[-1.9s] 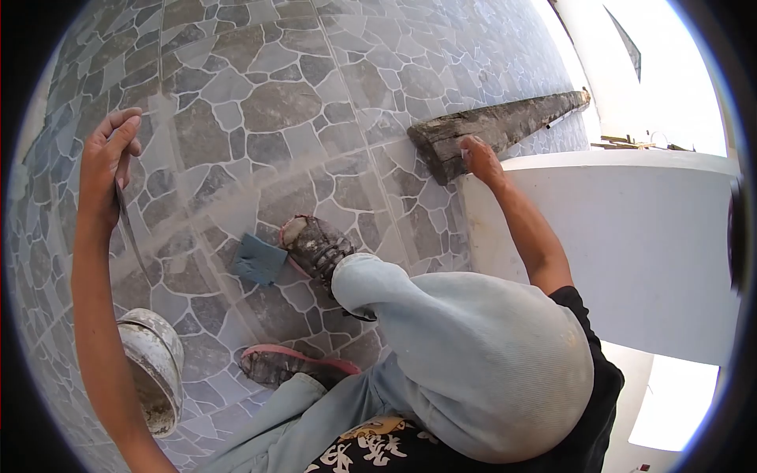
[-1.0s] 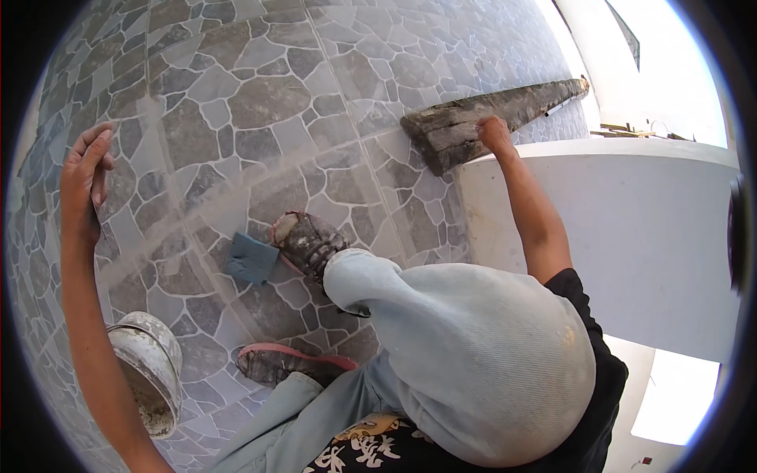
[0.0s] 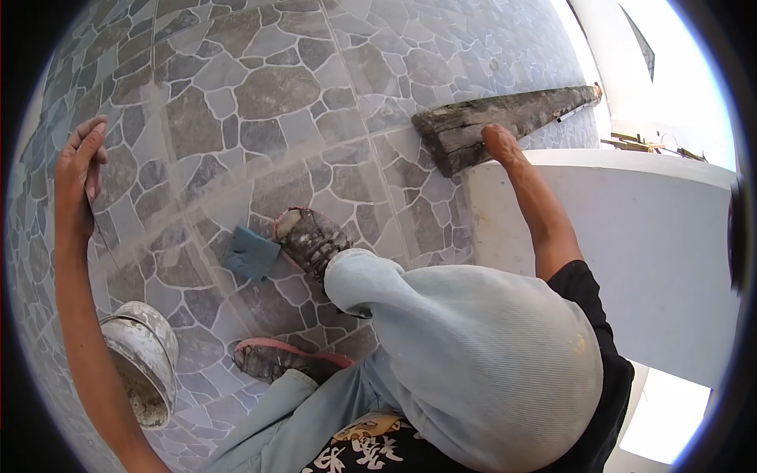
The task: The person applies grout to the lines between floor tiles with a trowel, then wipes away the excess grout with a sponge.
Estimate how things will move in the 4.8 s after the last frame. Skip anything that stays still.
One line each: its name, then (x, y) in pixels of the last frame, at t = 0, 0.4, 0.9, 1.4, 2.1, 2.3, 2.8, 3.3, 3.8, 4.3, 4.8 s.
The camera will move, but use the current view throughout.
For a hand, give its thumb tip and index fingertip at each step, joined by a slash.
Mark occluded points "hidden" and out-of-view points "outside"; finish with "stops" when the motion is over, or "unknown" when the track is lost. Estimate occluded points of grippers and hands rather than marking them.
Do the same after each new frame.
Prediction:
metal grout trowel: (97, 225) (98, 224) (96, 228) (26, 229) (46, 372) (78, 307) (152, 147) (336, 77) (30, 261) (65, 365) (77, 348)
blue sponge: (251, 254) (251, 254) (251, 254) (251, 254) (251, 254) (230, 258) (238, 206) (263, 253) (282, 103) (186, 142) (162, 132)
right hand: (489, 139)/(487, 140) (487, 138)/(487, 141) (486, 134)/(487, 138) (392, 84)/(386, 78) (224, 260)/(196, 239) (256, 282)/(224, 273) (240, 224)/(209, 201) (242, 264)/(213, 265) (286, 111)/(282, 78) (208, 117)/(182, 119) (194, 99)/(169, 89)

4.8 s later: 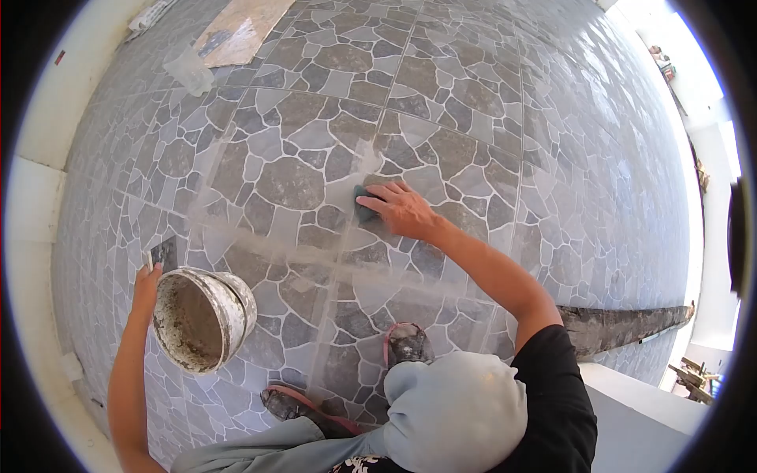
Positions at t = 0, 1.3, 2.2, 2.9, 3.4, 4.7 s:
blue sponge: (367, 203) (387, 112) (357, 145) (330, 226) (322, 224) (339, 219)
right hand: (401, 194)/(389, 172) (401, 120)/(395, 116) (373, 161)/(363, 146) (357, 221)/(341, 213) (348, 221)/(338, 210) (358, 225)/(352, 218)

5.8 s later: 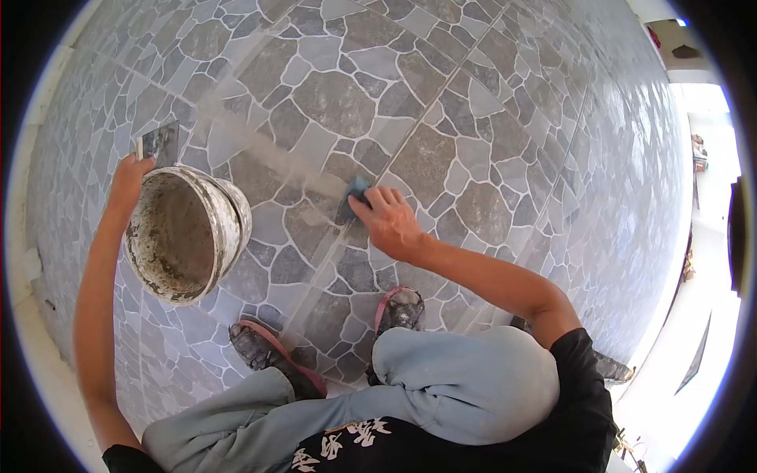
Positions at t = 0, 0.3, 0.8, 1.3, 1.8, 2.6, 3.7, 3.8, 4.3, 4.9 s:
metal grout trowel: (159, 144) (159, 145) (158, 147) (158, 146) (156, 148) (102, 193) (129, 194) (128, 194) (125, 203) (104, 200)
blue sponge: (355, 200) (470, 73) (404, 110) (338, 203) (305, 220) (417, 91) (408, 148) (383, 184) (412, 145) (456, 116)
white grout-stained bucket: (186, 233) (186, 233) (186, 233) (186, 233) (186, 233) (186, 233) (184, 228) (184, 228) (180, 226) (150, 228)
left hand: (150, 157)/(151, 165) (149, 157)/(150, 166) (150, 156)/(153, 164) (150, 156)/(154, 163) (147, 159)/(146, 169) (94, 196)/(73, 173) (141, 205)/(141, 208) (140, 204)/(140, 206) (139, 210)/(136, 211) (111, 204)/(110, 204)
right hand: (378, 203)/(365, 187) (464, 82)/(465, 67) (423, 129)/(411, 116) (364, 196)/(343, 189) (332, 210)/(308, 203) (425, 106)/(418, 86) (411, 166)/(401, 149) (399, 185)/(387, 169) (417, 161)/(406, 146) (455, 130)/(456, 110)

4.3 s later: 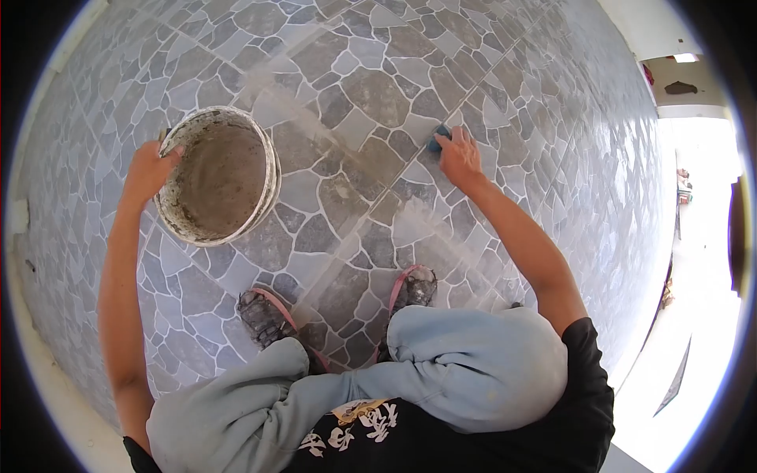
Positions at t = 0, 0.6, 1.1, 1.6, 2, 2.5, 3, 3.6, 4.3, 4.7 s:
metal grout trowel: (163, 138) (131, 138) (133, 137) (134, 139) (131, 136) (131, 135) (131, 134) hidden hidden hidden
blue sponge: (439, 140) (475, 122) (398, 161) (437, 104) (329, 151) (389, 197) (248, 88) (169, 187) (163, 176) (147, 167)
white grout-stained bucket: (216, 175) (175, 178) (175, 179) (171, 190) (171, 182) (170, 178) (173, 173) (179, 168) (176, 174) (175, 176)
left hand: (179, 147)/(170, 152) (139, 143)/(135, 145) stops
right hand: (442, 154)/(433, 141) (474, 133)/(475, 117) (414, 169)/(405, 156) (444, 122)/(442, 103) (345, 156)/(330, 147) (406, 199)/(385, 194) (269, 93)/(252, 89) (162, 188)/(154, 188) (156, 197)/(159, 177) (163, 188)/(161, 179)

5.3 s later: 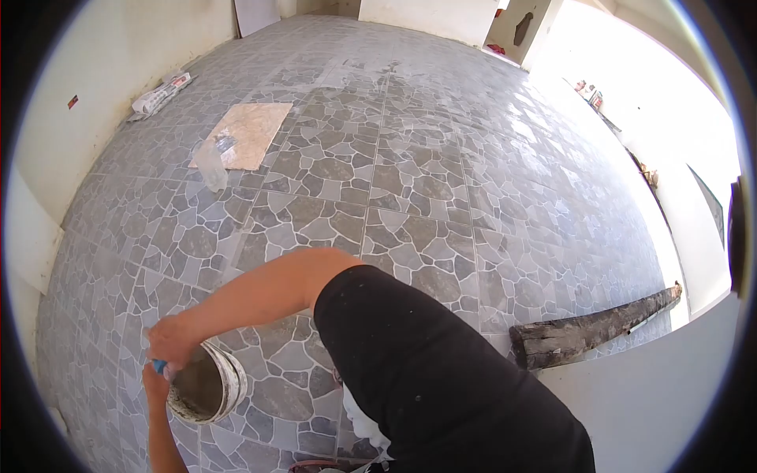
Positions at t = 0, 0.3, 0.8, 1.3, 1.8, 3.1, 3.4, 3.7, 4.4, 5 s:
blue sponge: (159, 365) (277, 294) (225, 290) (321, 320) (269, 319) (320, 319) (304, 314) (308, 326) (335, 348) (335, 314)
right hand: (178, 375)/(168, 355) (287, 305)/(272, 284) (235, 290)/(227, 285) (329, 315)/(312, 318) (283, 319)/(268, 317) (328, 318)/(313, 317) (323, 317)/(309, 316) (320, 326)/(306, 325) (342, 341)/(328, 346) (343, 313)/(329, 314)

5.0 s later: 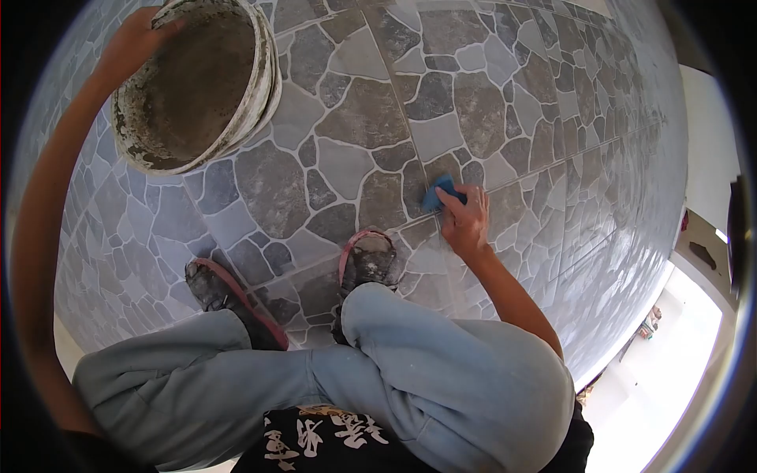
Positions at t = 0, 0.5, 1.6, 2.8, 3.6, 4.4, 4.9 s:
blue sponge: (441, 194) (431, 187) (372, 19) (364, 21) outside (378, 64) outside
right hand: (447, 203)/(438, 188) (440, 190)/(427, 173) (382, 31)/(377, 25) (377, 32)/(369, 22) (374, 12)/(371, 1) (394, 81)/(382, 66) (359, 5)/outside

